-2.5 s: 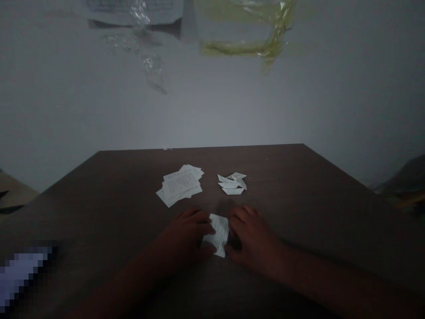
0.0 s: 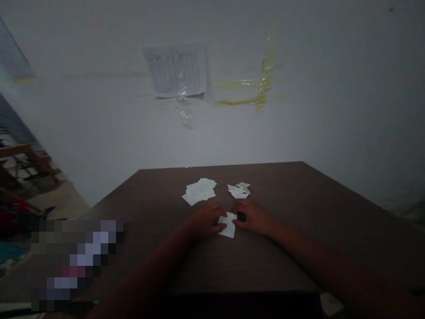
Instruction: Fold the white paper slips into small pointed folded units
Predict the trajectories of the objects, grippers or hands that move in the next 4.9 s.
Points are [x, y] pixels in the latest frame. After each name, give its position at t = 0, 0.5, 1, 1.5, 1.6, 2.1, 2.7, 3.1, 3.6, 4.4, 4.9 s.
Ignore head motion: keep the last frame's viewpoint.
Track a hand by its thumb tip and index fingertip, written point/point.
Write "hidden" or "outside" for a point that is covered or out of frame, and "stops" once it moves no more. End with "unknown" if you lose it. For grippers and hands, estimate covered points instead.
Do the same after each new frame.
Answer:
left hand: [222, 227]/[226, 218] [223, 229]/[229, 219] [223, 229]/[228, 219] [224, 229]/[227, 219] [224, 229]/[227, 219] [224, 231]/[228, 219] [227, 242]/[228, 221] [229, 247]/[230, 221] [224, 232]/[224, 227] [224, 232]/[223, 232] [220, 223]/[220, 224]
right hand: [235, 221]/[234, 218] [239, 214]/[239, 210] [238, 216]/[239, 212] [236, 222]/[237, 216] [237, 227]/[236, 220] [235, 241]/[235, 227] [234, 228]/[230, 220] [232, 231]/[230, 221] [237, 252]/[227, 228] [235, 223]/[237, 225] [234, 240]/[225, 233]

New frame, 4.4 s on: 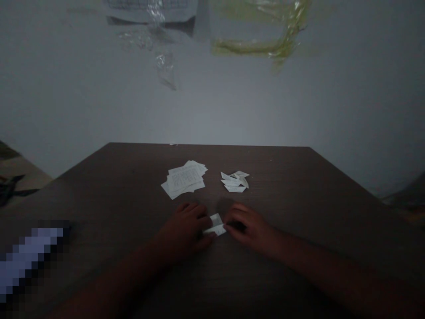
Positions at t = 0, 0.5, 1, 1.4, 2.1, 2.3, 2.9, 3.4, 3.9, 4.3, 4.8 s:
white printed paper slip: [215, 225] [211, 221] [215, 231] [215, 230] [213, 230] [213, 230] [213, 229] [211, 233] [219, 213] [217, 222] [221, 235]
left hand: [211, 235]/[210, 233] [206, 222]/[206, 222] [206, 224]/[213, 224] [204, 232]/[215, 233] [197, 233]/[211, 231] [194, 234]/[211, 230] [204, 227]/[208, 224] [205, 233]/[208, 225] [208, 224]/[208, 229] [214, 227]/[215, 221] [216, 230]/[212, 235]
right hand: [225, 226]/[227, 229] [222, 244]/[212, 236] [226, 237]/[212, 233] [226, 235]/[215, 236] [223, 241]/[211, 237] [224, 241]/[211, 236] [222, 241]/[212, 237] [218, 236]/[213, 225] [219, 225]/[220, 225] [221, 233]/[219, 237] [223, 225]/[226, 231]

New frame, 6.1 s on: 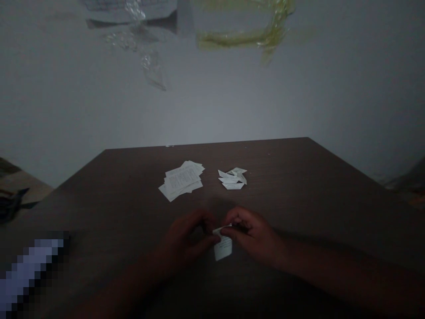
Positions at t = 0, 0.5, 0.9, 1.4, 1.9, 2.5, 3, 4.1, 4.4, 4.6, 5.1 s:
white printed paper slip: [222, 243] [222, 242] [222, 244] [222, 241] [221, 239] [221, 240] [221, 241] [218, 227] [218, 224] [215, 213] [219, 224]
left hand: [215, 234]/[214, 231] [217, 232]/[212, 228] [214, 229]/[211, 232] [215, 231]/[211, 236] [213, 228]/[205, 240] [214, 231]/[212, 241] [214, 236]/[215, 250] [211, 230]/[212, 244] [214, 230]/[215, 243] [203, 222]/[205, 230] [210, 229]/[213, 241]
right hand: [218, 231]/[223, 230] [219, 231]/[222, 231] [219, 231]/[221, 232] [218, 231]/[221, 232] [222, 227]/[226, 232] [218, 229]/[220, 236] [218, 235]/[220, 242] [227, 231]/[221, 235] [229, 225]/[226, 230] [239, 208]/[235, 212] [227, 222]/[224, 228]

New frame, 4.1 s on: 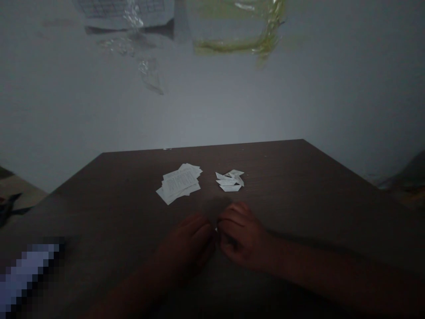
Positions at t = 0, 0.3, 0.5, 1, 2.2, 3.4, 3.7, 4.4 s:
white printed paper slip: [216, 229] [216, 226] [213, 215] [217, 226] [212, 221] stops
left hand: [210, 232]/[211, 246] [212, 232]/[213, 246] [201, 224]/[204, 233] [208, 231]/[211, 244] [195, 222]/[199, 226] [203, 215]/[204, 222] [208, 218]/[210, 222] [207, 225]/[209, 230]
right hand: [225, 233]/[220, 238] [227, 227]/[224, 233] [237, 210]/[233, 214] [226, 224]/[223, 230] [223, 221]/[222, 229] [219, 228]/[214, 218] [222, 226]/[216, 226] [222, 227]/[218, 228]

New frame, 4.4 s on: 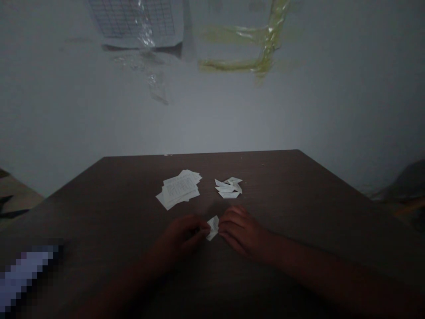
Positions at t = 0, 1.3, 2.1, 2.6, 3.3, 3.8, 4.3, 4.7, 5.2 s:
left hand: [206, 231]/[207, 236] [203, 242]/[212, 242] [211, 236]/[212, 238] [208, 237]/[212, 232] [202, 235]/[210, 233] [200, 252]/[213, 243] [200, 252]/[211, 245] [197, 249]/[212, 243] [198, 256]/[213, 247]
right hand: [221, 233]/[216, 235] [225, 239]/[220, 241] [220, 225]/[217, 227] [220, 229]/[215, 229] [222, 238]/[214, 231] [222, 245]/[213, 233] stops

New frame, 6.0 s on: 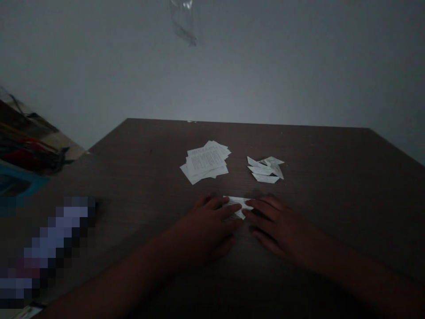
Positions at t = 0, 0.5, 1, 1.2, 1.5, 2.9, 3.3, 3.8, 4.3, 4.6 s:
white printed paper slip: [239, 206] [238, 205] [240, 206] [240, 206] [238, 210] [238, 219] stops
left hand: [228, 236]/[239, 230] [222, 233]/[241, 226] [220, 232]/[240, 225] [218, 232]/[239, 225] [222, 236]/[245, 230] [220, 223]/[235, 227] [223, 227]/[232, 234] [226, 218]/[229, 225] [227, 218]/[230, 220] [225, 217]/[230, 217]
right hand: [252, 230]/[240, 217] [251, 232]/[239, 218] [258, 219]/[248, 211] [261, 214]/[253, 207] [254, 226]/[243, 218] [254, 239]/[239, 232] [253, 243]/[239, 234] [249, 248]/[240, 234] [253, 244]/[243, 239] [252, 244]/[240, 237]

